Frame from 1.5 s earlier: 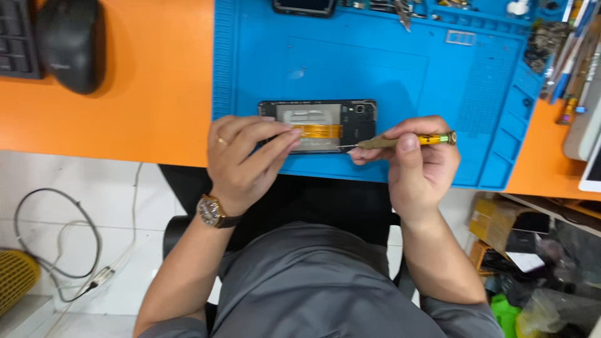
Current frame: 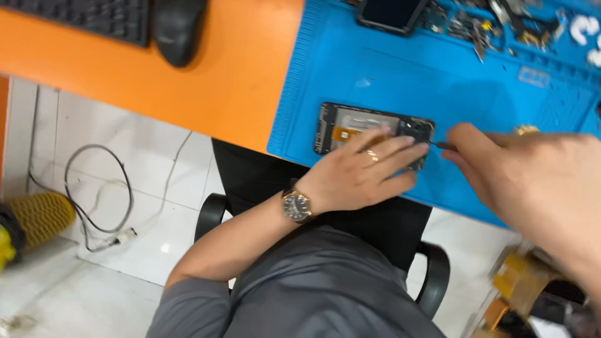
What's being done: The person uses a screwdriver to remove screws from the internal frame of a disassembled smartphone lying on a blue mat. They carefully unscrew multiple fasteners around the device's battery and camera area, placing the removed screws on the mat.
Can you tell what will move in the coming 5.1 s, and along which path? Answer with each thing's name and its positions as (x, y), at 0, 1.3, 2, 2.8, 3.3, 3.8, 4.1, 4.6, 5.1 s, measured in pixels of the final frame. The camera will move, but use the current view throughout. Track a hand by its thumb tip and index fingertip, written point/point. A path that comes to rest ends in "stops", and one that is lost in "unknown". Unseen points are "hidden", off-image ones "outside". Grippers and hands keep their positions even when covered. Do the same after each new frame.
yellow-handled precision screwdriver: (488, 142) hidden (491, 177) (472, 197) (465, 195) (462, 196) (457, 195) (484, 172) (460, 166)
left hand: (413, 172)/(408, 173) (404, 167)/(406, 165) (408, 166)/(409, 164) (412, 167)/(414, 165) (409, 166)/(414, 164) (409, 167)/(413, 164) (409, 167)/(411, 165) (404, 166)/(390, 148) (406, 166)/(394, 145)
right hand: (447, 162)/(466, 146) (428, 143)/(467, 164) (468, 157)/(484, 161) (467, 202)/(461, 189) (455, 195)/(456, 186) (448, 195)/(448, 186) (443, 193)/(441, 183) (480, 169)/(487, 164) (445, 161)/(453, 156)

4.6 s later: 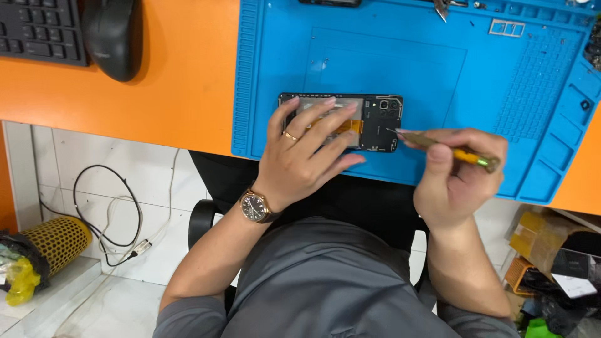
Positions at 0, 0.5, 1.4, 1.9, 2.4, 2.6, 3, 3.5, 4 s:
yellow-handled precision screwdriver: (446, 149) (422, 146) hidden hidden hidden hidden hidden outside (382, 27)
left hand: (368, 153)/(350, 136) (370, 153)/(354, 133) (355, 156)/(358, 148) (356, 159)/(358, 148) (344, 173)/(344, 149) (325, 169)/(319, 127) (342, 162)/(343, 141) (364, 152)/(372, 143) (366, 150)/(374, 140)
right hand: (440, 147)/(451, 139) (405, 144)/(415, 136) (405, 150)/(375, 149) (388, 136)/(386, 148) (366, 153)/(366, 158) (317, 157)/(310, 146) (348, 156)/(346, 162) outside (357, 40)/(363, 30)

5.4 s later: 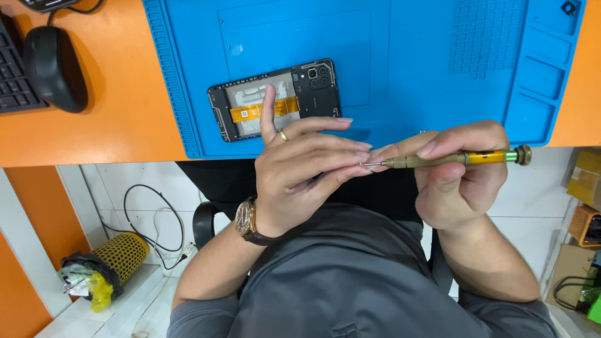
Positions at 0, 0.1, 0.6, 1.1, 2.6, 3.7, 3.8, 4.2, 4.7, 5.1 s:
yellow-handled precision screwdriver: (449, 159) (449, 156) (435, 137) (418, 155) (389, 67) (347, 60) hidden hidden hidden hidden
left hand: (366, 167)/(366, 165) (362, 167)/(363, 165) (351, 170)/(362, 168) (338, 160)/(345, 156) (288, 138)/(287, 133) (291, 135)/(282, 135) (292, 136)/(283, 135) (281, 136)/(285, 136) (283, 138)/(284, 133) (291, 138)/(285, 132)
right hand: (452, 167)/(431, 150) (452, 165)/(429, 148) (437, 139)/(418, 133) (404, 162)/(404, 140) (362, 75)/(372, 57) (352, 61)/(362, 41) (348, 66)/(396, 56) (346, 67)/(367, 54) (342, 68)/(374, 54) (335, 83)/(353, 72)

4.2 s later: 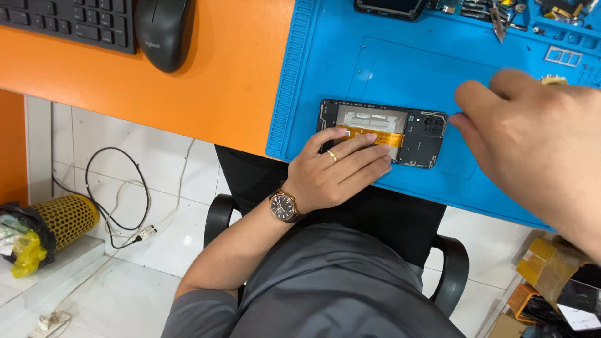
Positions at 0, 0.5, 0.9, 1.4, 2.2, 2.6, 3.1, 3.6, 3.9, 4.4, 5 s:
yellow-handled precision screwdriver: hidden hidden hidden (472, 167) (448, 178) (448, 180) (445, 179) (480, 192) (569, 186) (556, 170) (468, 125)
left hand: (382, 160)/(389, 161) (384, 162)/(389, 159) (387, 164)/(389, 158) (392, 160)/(390, 154) (390, 164)/(394, 156) (387, 163)/(392, 156) (389, 158)/(393, 153) (366, 163)/(361, 114) (335, 155)/(335, 93) (339, 156)/(348, 97) (351, 163)/(344, 99)
right hand: (454, 118)/(483, 115) (448, 117)/(487, 117) (451, 131)/(471, 127) (450, 167)/(456, 157) (424, 174)/(426, 165) (428, 175)/(427, 167) (425, 180)/(430, 168) (465, 188)/(466, 179) (570, 183)/(555, 168) (561, 165)/(543, 156) (449, 122)/(458, 116)

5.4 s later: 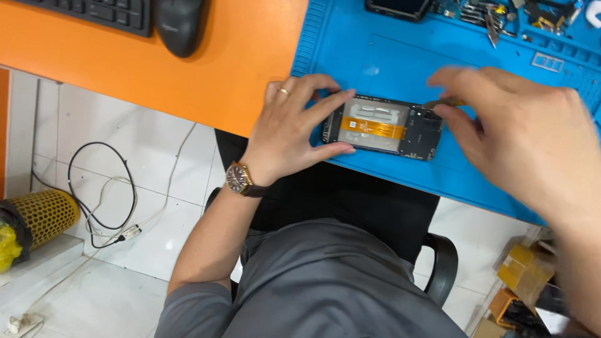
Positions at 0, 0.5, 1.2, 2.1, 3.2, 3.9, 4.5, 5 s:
yellow-handled precision screwdriver: (451, 101) hidden hidden (435, 99) (577, 19) outside (527, 52) (424, 29)
opened black smartphone with orange flex cable: (381, 126) (380, 127) (379, 128) (382, 126) (385, 132) (380, 114) (379, 117) (377, 118)
left hand: (353, 149)/(350, 90) (352, 151)/(348, 93) (351, 151)/(347, 93) (353, 152)/(350, 90) (354, 139)/(349, 98) (441, 127)/(460, 91) (334, 123)/(330, 105) (333, 122)/(324, 86)
right hand: (440, 109)/(435, 80) (422, 105)/(469, 105) (419, 104)/(474, 119) (425, 109)/(456, 92) (566, 9)/(577, 8) (585, 8)/outside (501, 42)/(508, 42) (401, 32)/(408, 26)

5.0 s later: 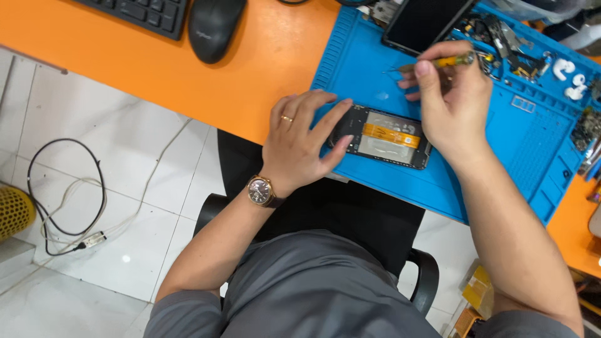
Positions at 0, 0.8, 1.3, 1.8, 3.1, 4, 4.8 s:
yellow-handled precision screwdriver: (439, 63) (415, 159) (417, 157) (416, 157) (407, 157) (488, 169) (410, 136)
left hand: (351, 135)/(347, 101) (369, 135)/(367, 132) (369, 136)/(369, 134) (367, 137)/(368, 134) (368, 144)/(370, 137) (344, 124)/(349, 112) (298, 97)/(288, 66)
right hand: (421, 62)/(426, 58) (408, 161)/(409, 148) (408, 160)/(409, 148) (405, 158)/(408, 147) (395, 155)/(396, 149) (477, 164)/(472, 159) (400, 135)/(400, 128)

